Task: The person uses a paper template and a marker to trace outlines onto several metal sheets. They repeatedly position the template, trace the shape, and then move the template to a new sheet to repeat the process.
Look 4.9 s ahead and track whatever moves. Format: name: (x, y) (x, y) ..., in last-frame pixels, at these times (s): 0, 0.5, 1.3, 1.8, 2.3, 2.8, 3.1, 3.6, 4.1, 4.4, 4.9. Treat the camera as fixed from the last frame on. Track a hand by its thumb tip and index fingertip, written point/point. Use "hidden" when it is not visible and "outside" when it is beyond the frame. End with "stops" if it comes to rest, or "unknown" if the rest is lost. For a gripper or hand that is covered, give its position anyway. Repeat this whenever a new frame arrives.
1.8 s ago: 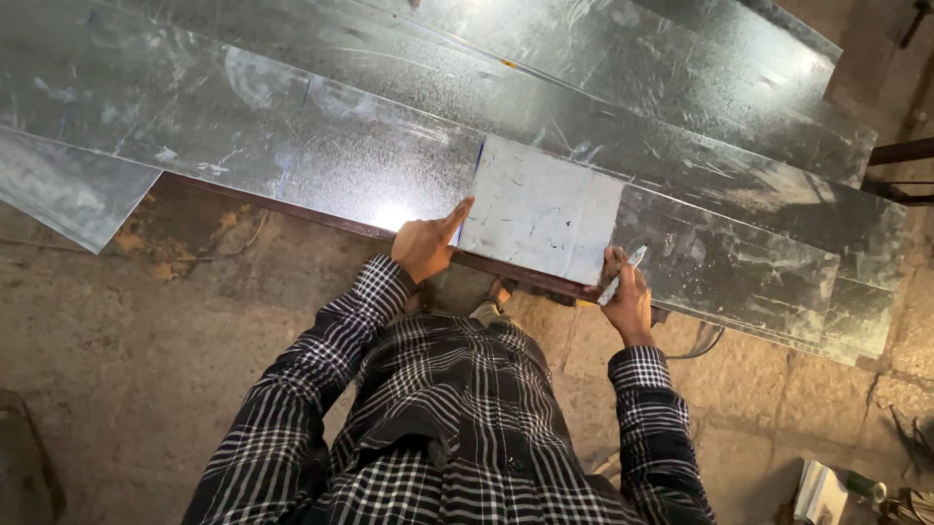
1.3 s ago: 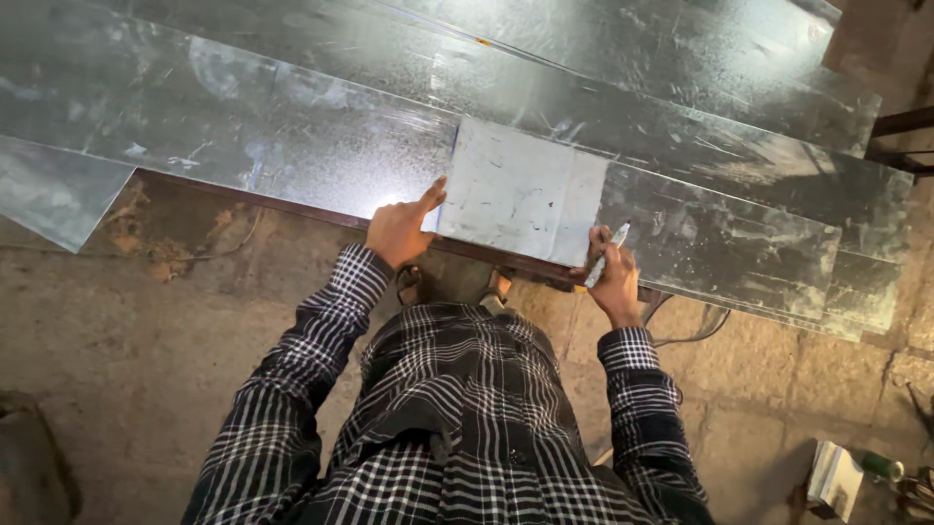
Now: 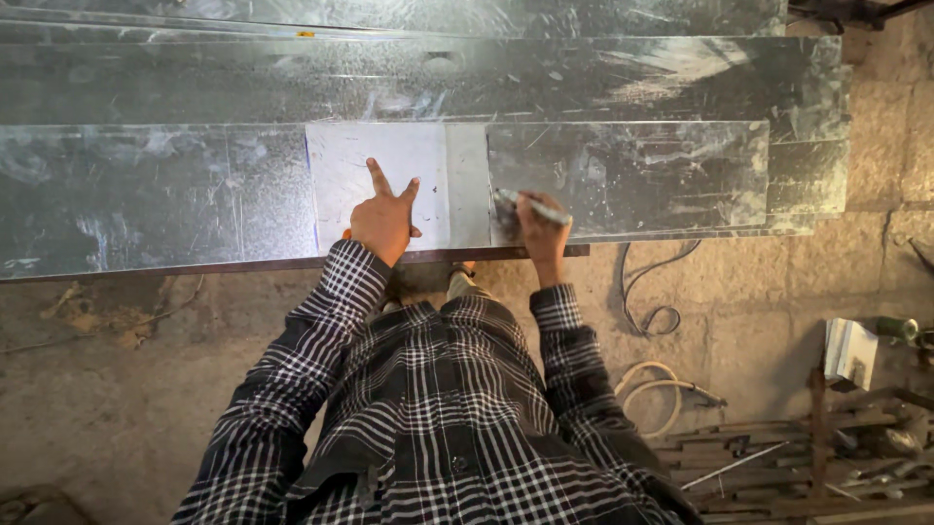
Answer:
pale grey rectangular template: (398, 187) (398, 185) (397, 186) (386, 182) (378, 185) (384, 210) (460, 226) (482, 198) (484, 185) stops
long galvanized metal strip: (263, 193) (263, 193) (263, 193) (263, 193) (465, 188) (250, 216) (244, 213) (241, 198) stops
grey marker: (534, 206) (530, 232) (529, 232) (616, 231) (746, 195) (685, 179) (581, 250) (571, 236) (578, 227) stops
left hand: (419, 230)/(415, 179) (419, 226)/(416, 178) (417, 229)/(415, 182) (409, 228)/(404, 179) (406, 223)/(388, 171) (413, 243)/(396, 194) (485, 270)/(470, 220) (414, 266)/(412, 216) (420, 254)/(408, 191) (422, 251)/(409, 186) (410, 250)/(408, 195)
right hand: (524, 198)/(523, 194) (510, 223)/(513, 218) (511, 225)/(514, 217) (601, 221)/(612, 203) (705, 191)/(767, 173) (647, 186)/(701, 149) (555, 289)/(574, 231) (544, 256)/(560, 206) (552, 245)/(560, 200) stops

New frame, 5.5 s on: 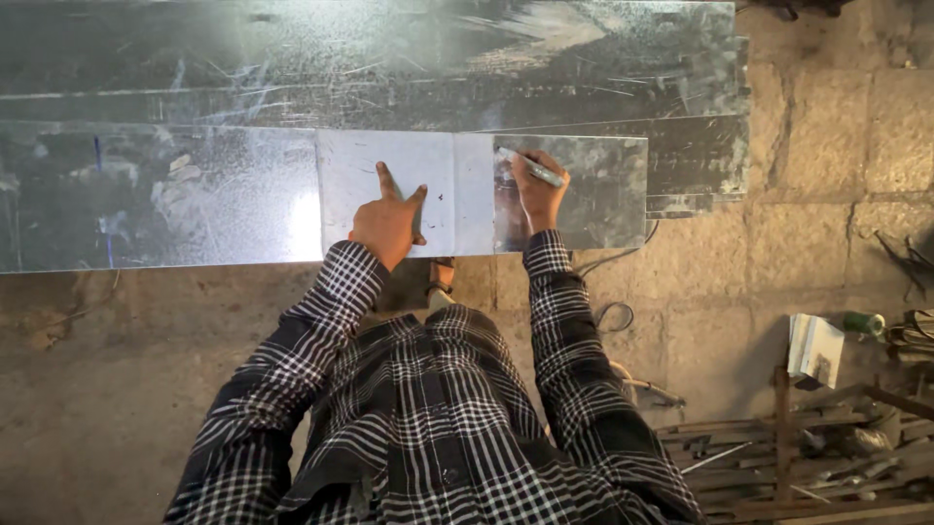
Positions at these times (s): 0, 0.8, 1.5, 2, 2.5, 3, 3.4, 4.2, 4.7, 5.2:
pale grey rectangular template: (407, 194) (402, 187) (406, 184) (404, 181) (407, 179) (412, 184) (413, 181) (425, 199) (449, 210) (446, 198)
grey marker: (534, 168) (539, 189) (542, 226) (529, 231) (529, 234) (541, 166) (536, 165) (560, 225) (540, 247) (536, 250)
left hand: (422, 239)/(425, 184) (421, 234)/(420, 180) (421, 231)/(425, 178) (419, 226)/(421, 175) (425, 227)/(426, 172) (427, 230)/(430, 175) (431, 227)/(433, 172) (443, 247)/(437, 193) (437, 266)/(420, 209) (370, 264)/(366, 212)
right hand: (517, 156)/(522, 154) (529, 179)/(531, 172) (521, 209)/(521, 206) (508, 223)/(517, 219) (510, 223)/(519, 219) (525, 155)/(527, 149) (515, 169)/(520, 158) (545, 216)/(556, 198) (521, 262)/(531, 234) (513, 259)/(527, 235)

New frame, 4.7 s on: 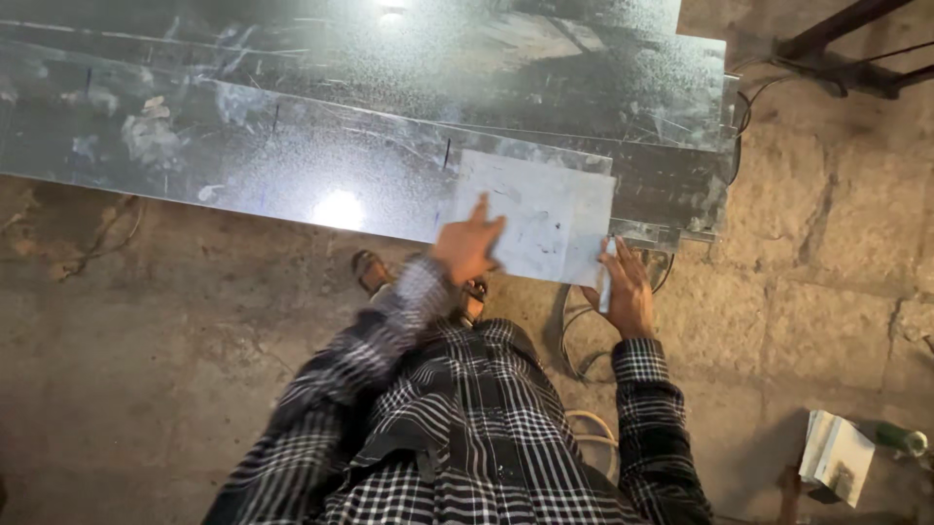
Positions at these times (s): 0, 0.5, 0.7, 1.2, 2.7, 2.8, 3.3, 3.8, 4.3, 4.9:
pale grey rectangular template: (531, 217) (530, 206) (529, 204) (531, 199) (518, 195) (517, 194) (519, 190) (479, 239) outside outside
long galvanized metal strip: (204, 143) (204, 143) (204, 143) (204, 143) (204, 143) (204, 143) (204, 143) (204, 143) (204, 143) (43, 172)
grey marker: (607, 274) (603, 276) (606, 273) (608, 271) (630, 267) (627, 265) (639, 275) (675, 275) (539, 176) (435, 179)
small orange plastic piece: hidden hidden hidden hidden hidden hidden hidden (411, 232) outside (245, 119)
left hand: (506, 267)/(504, 211) (443, 251)/(454, 201) (448, 253)/(456, 194) (449, 255)/(459, 199) (512, 231)/(538, 197) (510, 229)/(538, 197) (522, 245)/(539, 191) (468, 267)/(470, 240) outside (211, 218)/(213, 240)
right hand: (584, 285)/(601, 260) (577, 279)/(598, 259) (578, 276)/(599, 257) (578, 276)/(603, 254) (610, 253)/(614, 249) (608, 255)/(612, 249) (619, 262)/(623, 252) (673, 247)/(690, 223) (526, 156)/(531, 138) (423, 174)/(429, 157)

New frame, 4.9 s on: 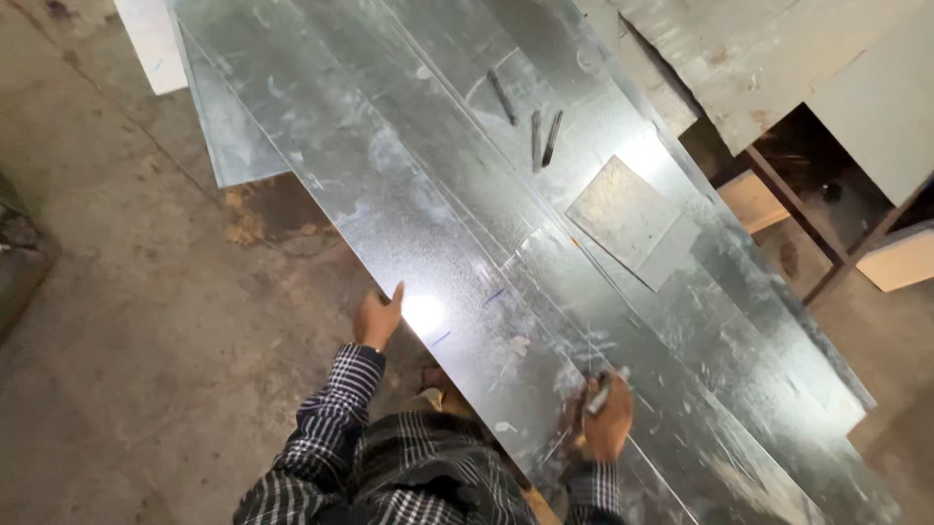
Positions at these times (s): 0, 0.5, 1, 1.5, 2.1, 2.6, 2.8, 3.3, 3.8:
long galvanized metal strip: (401, 233) (429, 214) (453, 294) outside (932, 460) (738, 298) (711, 286) (666, 232) outside
grey marker: (601, 394) (702, 425) hidden hidden hidden outside outside (742, 338) (542, 510)
small orange plastic piece: (508, 267) (433, 361) hidden hidden hidden (682, 184) (628, 231) (492, 350) (354, 470)
left hand: (402, 290)/(383, 301) (417, 296)/(425, 305) (379, 300)/(392, 304) (770, 175)/(821, 157) (920, 181)/outside (739, 121)/(723, 143) (646, 168)/(637, 171) (465, 391)/(446, 407) (421, 434)/(414, 441)
right hand: (595, 384)/(606, 376) (676, 392)/(679, 396) (738, 470)/(744, 488) outside outside outside (718, 514)/outside (739, 329)/(749, 330) (538, 483)/(548, 486)

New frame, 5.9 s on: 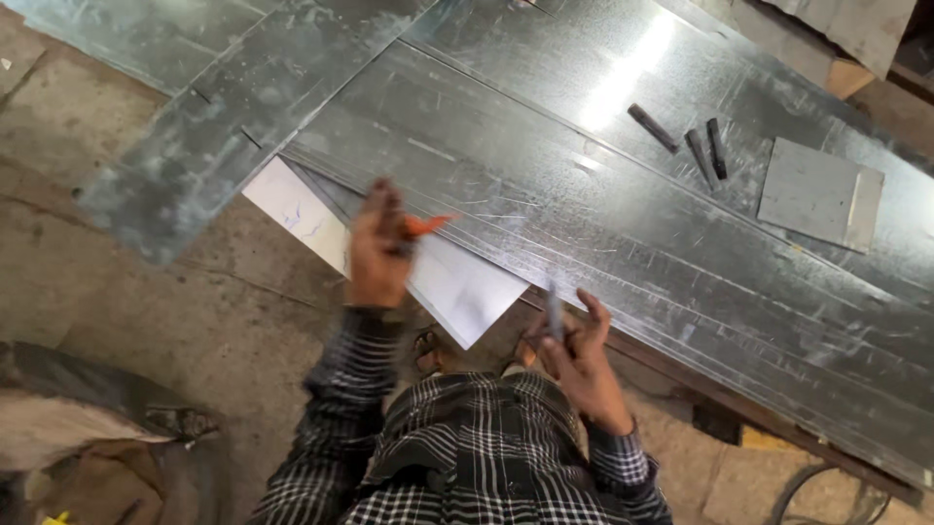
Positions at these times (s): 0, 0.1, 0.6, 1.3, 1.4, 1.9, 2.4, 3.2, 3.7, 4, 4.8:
grey marker: (555, 309) (552, 310) (625, 303) (662, 146) (642, 137) (630, 132) stops
grey marker: (700, 159) (700, 159) (700, 159) (700, 159) (700, 159) (700, 159) (695, 99) (818, 175) (782, 192) (784, 194) (756, 178)
small orange plastic piece: (425, 225) (486, 231) (641, 266) (602, 179) (622, 181) hidden hidden (617, 147) (612, 155) (614, 155) (725, 156)
left hand: (377, 199)/(392, 194) (432, 197)/(443, 187) (609, 211)/(625, 205) (623, 179)/(615, 163) (638, 180)/(633, 162) (658, 141)/(660, 137) (647, 115)/(643, 114) (594, 132)/(603, 142) (589, 144)/(598, 152) (589, 144)/(598, 151) (696, 137)/(704, 137)
right hand: (548, 341)/(577, 293) (552, 336)/(573, 303) (612, 312)/(618, 296) (654, 169)/(664, 161) (657, 158)/(661, 156) (664, 143)/(673, 134) (668, 149)/(676, 143) (787, 188)/(777, 191) (751, 201)/(754, 201) (756, 200)/(758, 203) (743, 204)/(733, 197)

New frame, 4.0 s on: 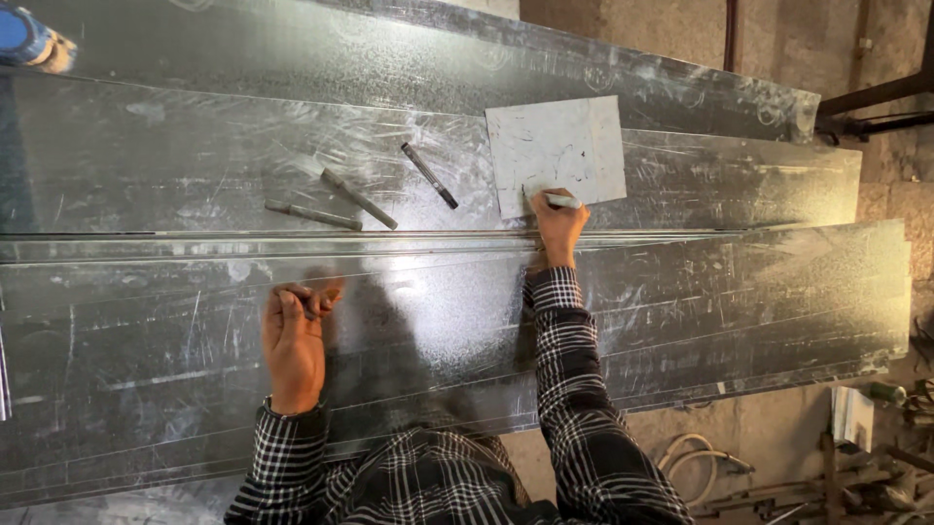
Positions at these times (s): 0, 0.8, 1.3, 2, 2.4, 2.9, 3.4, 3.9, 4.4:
grey marker: (560, 200) (482, 336) (413, 294) (239, 137) stops
black marker: (429, 175) (429, 175) (429, 175) (428, 208) (630, 272) (559, 188) (577, 186) (352, 523) outside
small orange plastic piece: (331, 287) (445, 296) hidden hidden hidden hidden hidden hidden hidden
left hand: (288, 295)/(307, 294) (401, 281)/(412, 276) (386, 269)/(385, 254) (379, 279)/(363, 258) (449, 384)/(438, 408) (333, 367)/(344, 355) (332, 370)/(334, 347) outside/(327, 512) outside
right hand: (541, 192)/(545, 192) (493, 326)/(484, 308) (435, 282)/(411, 284) (424, 215)/(423, 201) (675, 275)/(648, 271) (548, 185)/(558, 179) (569, 176)/(575, 182) outside outside

